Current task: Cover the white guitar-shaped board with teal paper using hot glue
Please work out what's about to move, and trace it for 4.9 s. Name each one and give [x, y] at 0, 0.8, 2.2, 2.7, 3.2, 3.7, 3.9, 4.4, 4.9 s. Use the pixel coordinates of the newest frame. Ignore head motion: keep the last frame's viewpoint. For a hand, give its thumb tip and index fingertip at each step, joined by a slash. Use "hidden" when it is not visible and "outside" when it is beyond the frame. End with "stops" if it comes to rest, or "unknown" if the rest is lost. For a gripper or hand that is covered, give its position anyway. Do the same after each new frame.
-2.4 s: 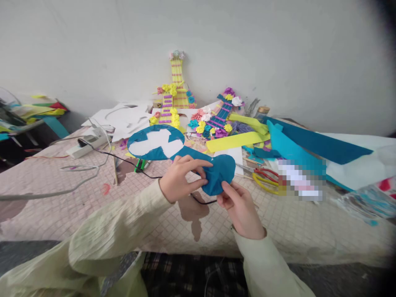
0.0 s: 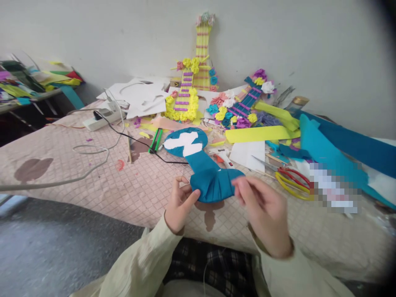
teal paper-covered guitar-shaped board: [199, 163] [201, 172] [204, 176] [204, 178] [205, 177] [214, 169] [209, 162] [195, 127] [204, 125]
left hand: [202, 189]/[188, 185] [201, 194]/[194, 197] [208, 195]/[200, 179] [219, 179]/[215, 185] [224, 188]/[216, 188] [202, 177]/[200, 184] [198, 177]/[201, 185] [200, 137]/[193, 141] [210, 132]/[210, 141]
right hand: [236, 185]/[229, 186] [219, 212]/[215, 223] [218, 207]/[216, 223] [219, 209]/[216, 227] [220, 208]/[216, 221] [237, 204]/[233, 220] [230, 203]/[225, 217] [244, 167]/[237, 161] [229, 146]/[226, 151]

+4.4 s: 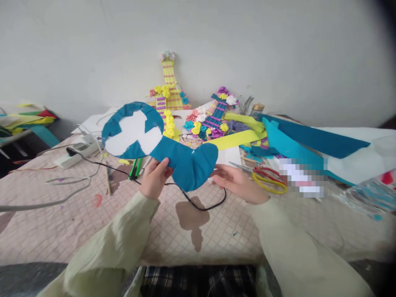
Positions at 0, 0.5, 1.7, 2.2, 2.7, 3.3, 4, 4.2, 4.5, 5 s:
teal paper-covered guitar-shaped board: [164, 150] [175, 146] [163, 158] [168, 160] [172, 152] [180, 140] [175, 137] stops
left hand: [170, 158]/[165, 162] [179, 151]/[182, 158] [183, 158]/[178, 157] [188, 162]/[182, 161] [182, 158]/[190, 158] [194, 166]/[193, 172] [192, 165]/[191, 171] [191, 166]/[190, 171] [192, 166]/[192, 170] [193, 168]/[191, 172]
right hand: [213, 178]/[209, 173] [200, 161]/[200, 164] [185, 186]/[186, 194] [188, 182]/[189, 194] [195, 176]/[194, 179] [204, 166]/[204, 162] [203, 169]/[200, 170] stops

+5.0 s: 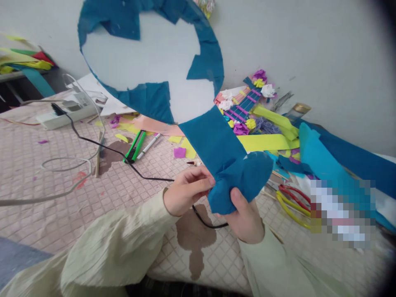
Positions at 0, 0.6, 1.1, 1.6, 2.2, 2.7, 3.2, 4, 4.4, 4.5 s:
teal paper-covered guitar-shaped board: [197, 120] [200, 121] [198, 125] [197, 127] [194, 125] [196, 129] [232, 110] [189, 175] [163, 182] [164, 182]
left hand: [222, 182]/[213, 182] [216, 176]/[212, 191] [216, 176]/[212, 178] [215, 174]/[213, 179] [221, 180]/[215, 187] [231, 211]/[225, 159] [212, 181]/[175, 145] [165, 212]/[166, 190] [190, 213]/[197, 199] [189, 213]/[196, 199]
right hand: [231, 188]/[223, 178] [230, 188]/[229, 175] [231, 183]/[225, 180] [229, 182]/[224, 176] [231, 187]/[218, 186] [232, 198]/[225, 228] [230, 180]/[214, 187] [214, 202]/[222, 215] [196, 196]/[195, 201] [196, 196]/[195, 199]

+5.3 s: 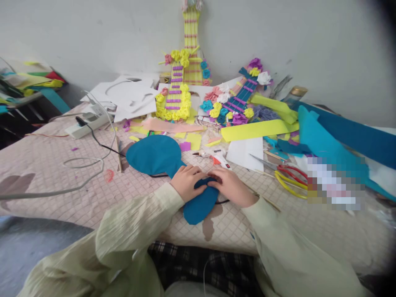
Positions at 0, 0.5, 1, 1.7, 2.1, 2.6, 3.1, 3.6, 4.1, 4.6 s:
left hand: [206, 187]/[208, 179] [207, 180]/[209, 177] [208, 180]/[209, 181] [204, 186]/[203, 176] [205, 186]/[203, 178] [205, 187]/[203, 177] [204, 180]/[203, 179] [205, 181]/[205, 180] [203, 187]/[203, 187] [202, 187]/[203, 187]
right hand: [208, 182]/[206, 178] [210, 181]/[206, 175] [209, 182]/[206, 179] [209, 182]/[200, 180] [209, 182]/[200, 182] [209, 183]/[202, 180] [209, 183]/[203, 180] [208, 183]/[204, 180] [211, 183]/[203, 183] [223, 160]/[227, 160]

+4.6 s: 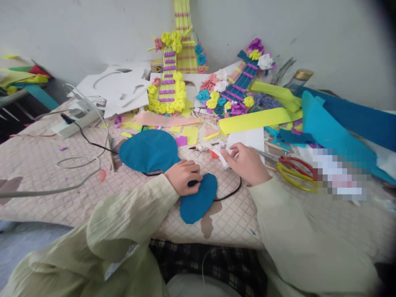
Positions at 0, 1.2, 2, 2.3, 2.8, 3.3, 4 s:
white hot glue gun: [215, 150] hidden [236, 186] stops
left hand: [199, 183]/[200, 183] [203, 178]/[202, 178] [198, 174]/[202, 177] stops

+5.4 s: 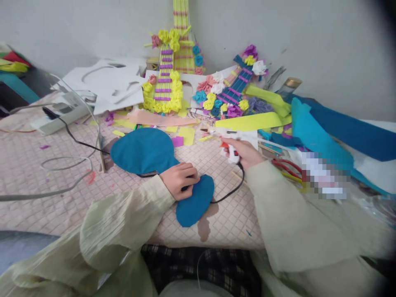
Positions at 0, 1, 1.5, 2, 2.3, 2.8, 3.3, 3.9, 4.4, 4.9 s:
white hot glue gun: [225, 144] [217, 146] stops
thin wooden stick: hidden [227, 171] [212, 175] [211, 177] [209, 177] [207, 179] [208, 181] stops
left hand: [193, 185]/[200, 185] [194, 185]/[201, 183] [195, 186]/[201, 183] [195, 186]/[201, 182] [194, 186]/[201, 181] [194, 181]/[203, 175] [194, 182]/[199, 181] stops
right hand: [223, 140]/[222, 142] [230, 174]/[222, 173] [217, 175]/[210, 177] [215, 179]/[208, 177] [215, 180]/[202, 178] [215, 181]/[202, 182] [216, 185]/[204, 186] [216, 189]/[204, 190] [215, 188]/[204, 186] [215, 186]/[207, 186]

